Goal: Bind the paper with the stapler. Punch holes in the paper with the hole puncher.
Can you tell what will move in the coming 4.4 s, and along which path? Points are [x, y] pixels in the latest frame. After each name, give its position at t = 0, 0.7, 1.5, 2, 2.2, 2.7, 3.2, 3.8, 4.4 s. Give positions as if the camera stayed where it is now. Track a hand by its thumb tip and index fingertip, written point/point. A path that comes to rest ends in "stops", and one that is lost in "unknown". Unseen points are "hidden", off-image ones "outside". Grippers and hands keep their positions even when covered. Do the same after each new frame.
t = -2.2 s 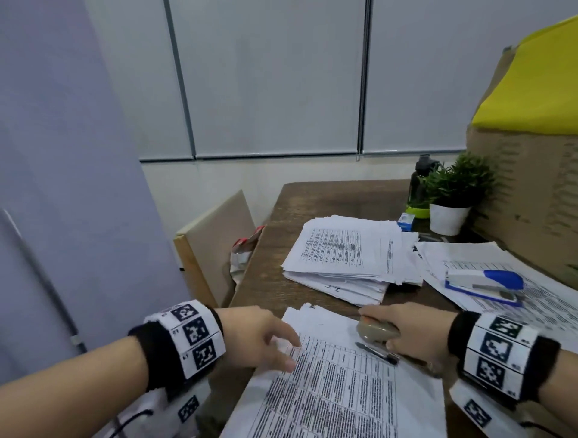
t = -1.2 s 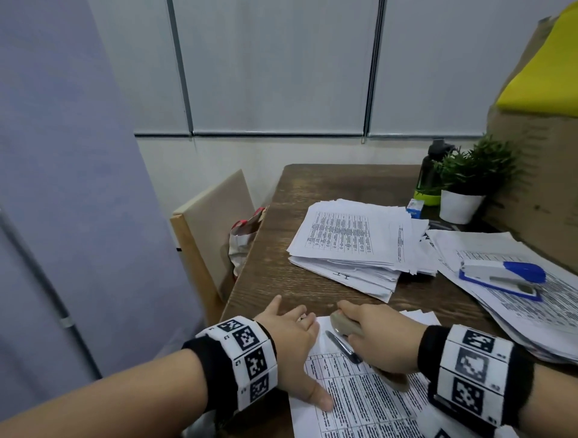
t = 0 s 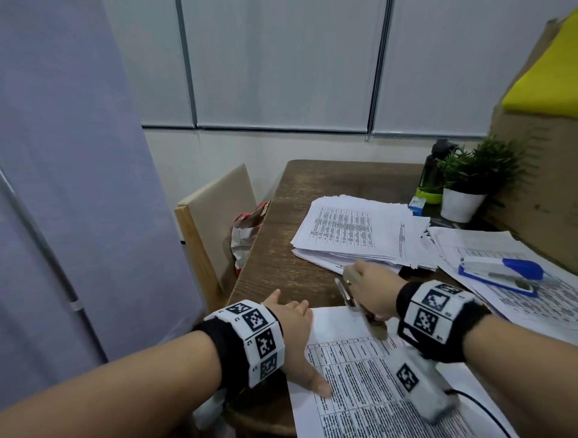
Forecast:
beige stapler: [350, 294] [359, 313] [398, 313] [387, 282] [382, 269] [270, 265] [182, 291] [222, 300] [360, 318]
set of printed sheets: [375, 388] [363, 381] [380, 382] [355, 367] [335, 358] [306, 368] [306, 368] [306, 368] [327, 369]
left hand: [327, 387]/[312, 304] [342, 386]/[333, 303] [371, 380]/[368, 309] [335, 365]/[337, 303] [342, 307]/[328, 284] [256, 282]/[270, 278] [177, 308]/[184, 303] [163, 331]/[160, 343] [269, 329]/[251, 295]
right hand: [350, 282]/[349, 279] [357, 309]/[349, 307] [394, 311]/[380, 299] [379, 278]/[375, 274] [370, 267]/[360, 234] [262, 275]/[260, 243] [168, 306]/[176, 284] [222, 301]/[211, 273] [357, 316]/[344, 284]

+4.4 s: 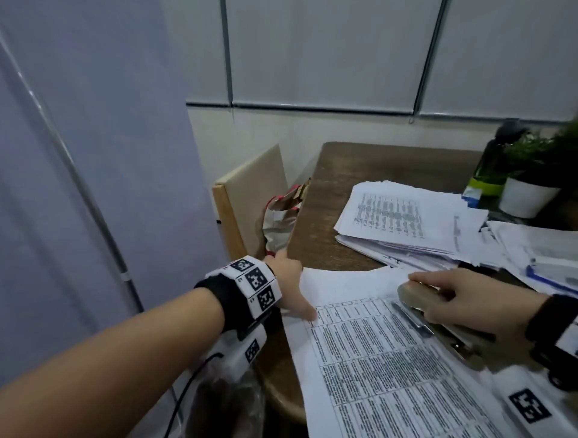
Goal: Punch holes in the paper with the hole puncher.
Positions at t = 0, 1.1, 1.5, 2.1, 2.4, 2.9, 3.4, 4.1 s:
beige stapler: [433, 318] [554, 309] stops
blue and white stapler: [555, 274] outside [539, 264] [565, 223] [553, 252] outside outside outside
set of printed sheets: [384, 366] [436, 285] [438, 257] [482, 209] [467, 211] [460, 215] [508, 241] [435, 262]
left hand: [319, 316]/[297, 280] [392, 196]/[385, 180] [379, 139]/[374, 146] [413, 128]/[412, 110] [405, 162]/[402, 143] [403, 157]/[414, 141] [464, 159]/[468, 141] [398, 203]/[398, 203]
right hand: [420, 314]/[402, 277] outside [548, 263]/[503, 238] outside/[539, 189] [563, 255]/[523, 214] outside outside outside

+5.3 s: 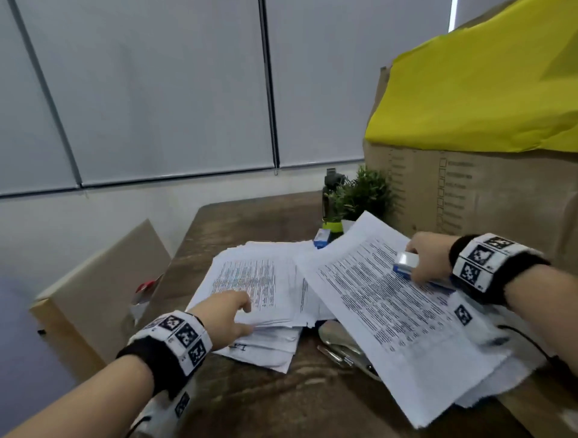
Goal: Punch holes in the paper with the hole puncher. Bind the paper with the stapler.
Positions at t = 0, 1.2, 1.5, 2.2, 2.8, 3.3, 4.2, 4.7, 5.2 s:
beige stapler: [348, 349] [350, 350] [352, 317] outside outside [157, 432] [220, 402] [258, 396] [242, 380]
blue and white stapler: [414, 268] hidden hidden [405, 321] stops
set of printed sheets: [393, 307] [413, 301] stops
set of printed sheets: [253, 282] [256, 303] [236, 372] outside outside outside outside outside outside
left hand: [254, 326]/[250, 309] [241, 296]/[234, 302] [250, 393]/[233, 401] outside outside/[167, 420] outside/[160, 410] outside/[215, 393] outside/[228, 387] outside/[239, 388]
right hand: [410, 277]/[421, 271] [337, 343]/[350, 329] [359, 314]/[359, 319] [278, 433]/[276, 425] [192, 420]/[187, 436] [174, 414]/[170, 418] [238, 387]/[234, 397] [251, 389]/[274, 389] [250, 368]/[255, 375]

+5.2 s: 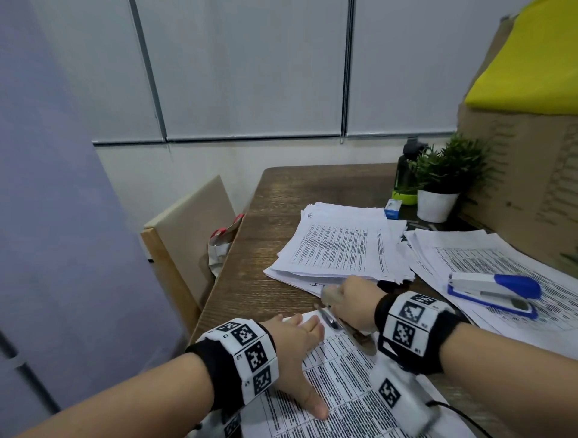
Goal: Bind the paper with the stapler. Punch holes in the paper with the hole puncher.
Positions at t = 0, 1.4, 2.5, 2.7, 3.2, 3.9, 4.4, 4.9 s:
beige stapler: [336, 307] [167, 392] [544, 364] stops
blue and white stapler: [494, 294] hidden [473, 287] [502, 247] [413, 345] [459, 216] [452, 249] [450, 250]
set of printed sheets: [343, 388] [277, 417] [349, 385] [344, 399] [334, 378] [397, 212] [386, 240] [381, 245]
left hand: [323, 405]/[326, 317] [147, 336]/[139, 350] [299, 365]/[292, 327] [293, 376]/[290, 334] [288, 306]/[283, 280] [303, 169]/[286, 146] [315, 187]/[309, 176] [301, 190]/[296, 174]
right hand: [336, 303]/[345, 306] [254, 333]/[256, 337] [477, 281]/[482, 277] [493, 242]/[501, 244] [404, 352]/[389, 337] [427, 226]/[426, 204] [427, 263]/[409, 227] [426, 257]/[415, 223]

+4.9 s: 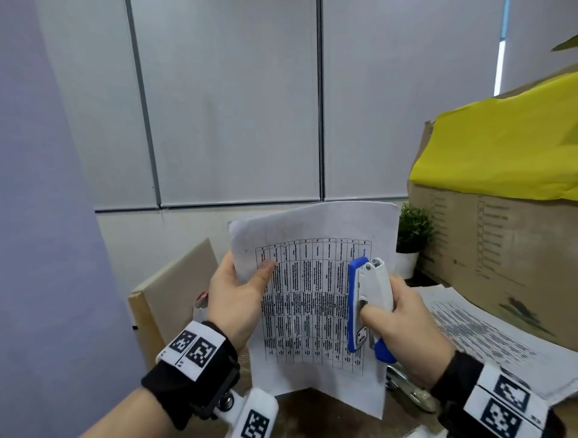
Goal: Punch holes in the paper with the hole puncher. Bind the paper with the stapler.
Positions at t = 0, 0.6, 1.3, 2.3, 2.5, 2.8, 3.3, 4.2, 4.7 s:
beige stapler: [411, 388] [411, 388] [411, 388] [411, 388] [411, 388] [411, 388] [415, 327] [298, 398] [230, 382]
blue and white stapler: [370, 304] [379, 277] [346, 175] [445, 287] [459, 298] [424, 328] [434, 338] stops
set of printed sheets: [313, 303] [306, 303] [321, 315] [418, 308] [452, 330] [448, 331] [405, 323] stops
set of printed sheets: [316, 301] [316, 301] [316, 301] [316, 301] [316, 301] [318, 302] [318, 316] outside outside
left hand: [269, 262]/[265, 250] [256, 255]/[261, 248] [273, 264]/[284, 254] [320, 284]/[317, 290] [312, 321]/[310, 316] [315, 323]/[317, 325] [298, 294]/[299, 304] [270, 429]/[266, 409] outside/[252, 384]
right hand: [358, 311]/[350, 284] [364, 276]/[361, 259] [325, 161]/[331, 172] [418, 280]/[440, 290] [454, 302]/[468, 301] [412, 328]/[424, 320] [389, 372]/[392, 360] [335, 392]/[330, 386] [289, 372]/[291, 383]

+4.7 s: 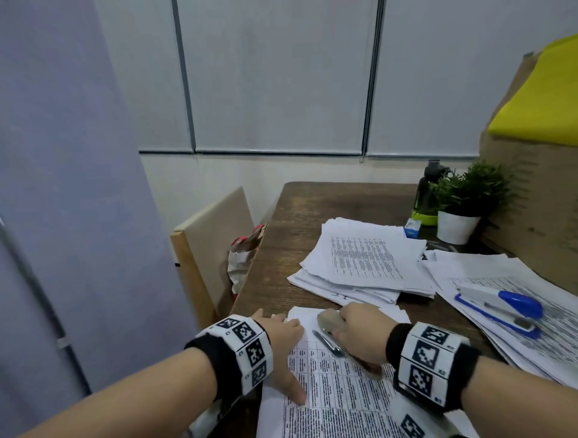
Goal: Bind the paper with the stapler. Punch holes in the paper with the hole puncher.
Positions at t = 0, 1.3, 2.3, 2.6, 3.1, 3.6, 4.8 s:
beige stapler: [336, 332] [337, 297] [355, 307] [382, 335] [344, 307] [325, 291] [322, 316]
set of printed sheets: [343, 393] [346, 387] [357, 366] [366, 376] [358, 371] [320, 375] [317, 397]
left hand: [305, 398]/[298, 328] [318, 382]/[275, 356] [313, 378]/[295, 346] [349, 391]/[335, 323] [346, 395]/[341, 322] [316, 316]/[311, 294] [235, 324]/[228, 330]
right hand: [341, 323]/[345, 333] [334, 290]/[343, 298] [344, 298]/[363, 315] [372, 330]/[388, 341] [347, 305]/[358, 310] [323, 290]/[321, 292] [300, 302]/[315, 323]

